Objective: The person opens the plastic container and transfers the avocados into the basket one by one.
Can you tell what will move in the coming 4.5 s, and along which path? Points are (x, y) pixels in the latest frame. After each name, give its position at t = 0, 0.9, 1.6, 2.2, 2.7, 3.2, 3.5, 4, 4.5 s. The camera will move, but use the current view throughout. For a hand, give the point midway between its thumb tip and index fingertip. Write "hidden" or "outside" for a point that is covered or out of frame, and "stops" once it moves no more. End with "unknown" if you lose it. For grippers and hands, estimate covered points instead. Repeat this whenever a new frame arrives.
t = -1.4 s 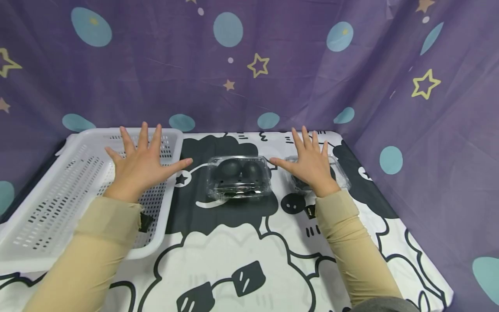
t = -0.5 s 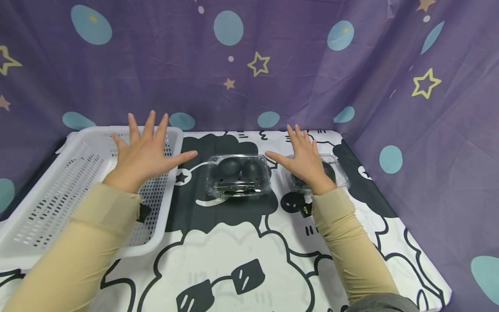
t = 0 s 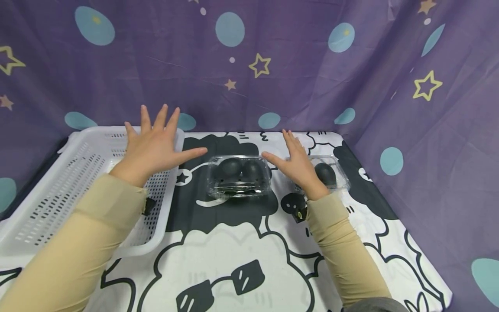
left hand: (187, 128) (211, 136) (217, 146) (222, 154) (227, 167) (227, 177) (228, 181) (227, 181) (230, 177)
right hand: (268, 140) (260, 153) (259, 163) (256, 171) (255, 176) stops

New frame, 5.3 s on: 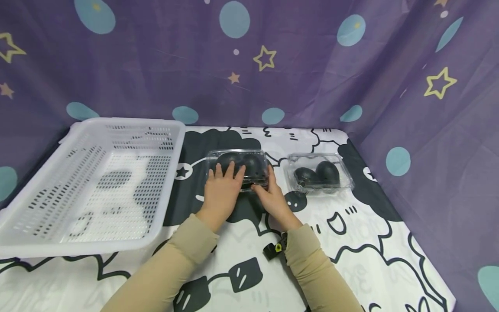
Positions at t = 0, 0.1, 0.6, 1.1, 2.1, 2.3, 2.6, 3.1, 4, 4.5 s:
left hand: (234, 175) (233, 175) (233, 173) (232, 172) (215, 158) (213, 154) (209, 151) (209, 147) (210, 145) (212, 151)

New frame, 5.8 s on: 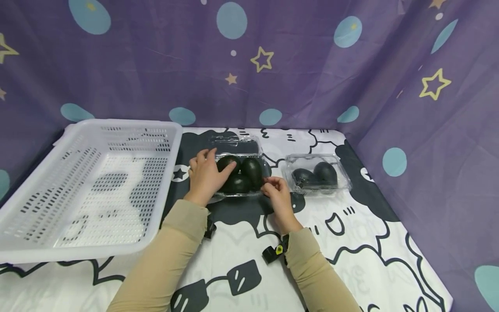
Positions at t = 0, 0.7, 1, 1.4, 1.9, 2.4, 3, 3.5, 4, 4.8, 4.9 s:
dark green avocado: (228, 164) (228, 164) (228, 164) (236, 163) (237, 164) (236, 162) (232, 161) (226, 158) (221, 156) (230, 146) (230, 145)
left hand: (219, 155) (225, 157) (228, 161) (230, 164) (231, 162) (231, 161) (228, 159) (224, 153) (216, 144) (220, 128) (221, 126)

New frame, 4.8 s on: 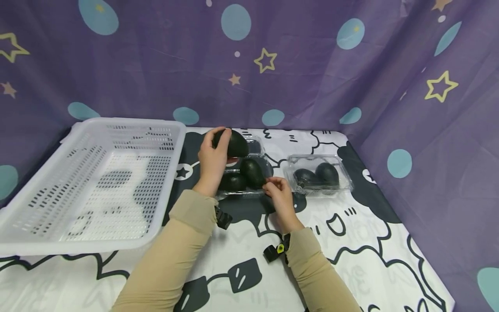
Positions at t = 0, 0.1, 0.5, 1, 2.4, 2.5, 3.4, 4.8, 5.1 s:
dark green avocado: (232, 145) (232, 143) (233, 135) (227, 121) (183, 104) (179, 104) (156, 114) (153, 141) (154, 146)
left hand: (223, 128) (223, 126) (220, 117) (213, 102) (172, 86) (168, 86) (139, 99) (143, 127) (142, 132)

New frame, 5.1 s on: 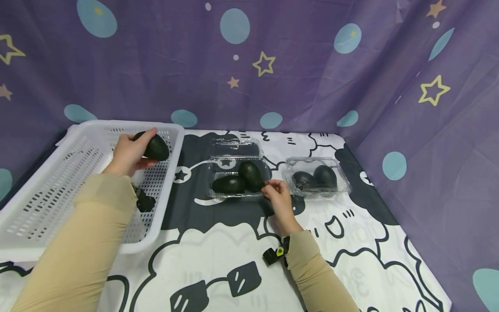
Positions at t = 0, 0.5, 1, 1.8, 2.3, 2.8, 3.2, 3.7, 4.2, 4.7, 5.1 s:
dark green avocado: (154, 147) (153, 154) (153, 162) (153, 168) (153, 169) stops
left hand: (141, 134) (140, 141) (141, 149) (142, 154) (142, 156) (136, 152) (138, 149) (158, 127) (174, 116) (212, 122) (225, 134)

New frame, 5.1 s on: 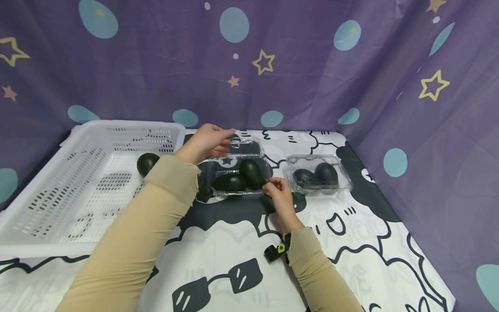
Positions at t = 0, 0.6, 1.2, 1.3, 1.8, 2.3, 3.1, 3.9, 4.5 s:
dark green avocado: (253, 173) (253, 173) (253, 173) (253, 173) (253, 175) (253, 175) (252, 172) (248, 163) (246, 157)
left hand: (225, 132) (233, 147) (240, 157) (241, 159) (244, 162) (246, 164) (245, 160) (242, 151) (238, 144)

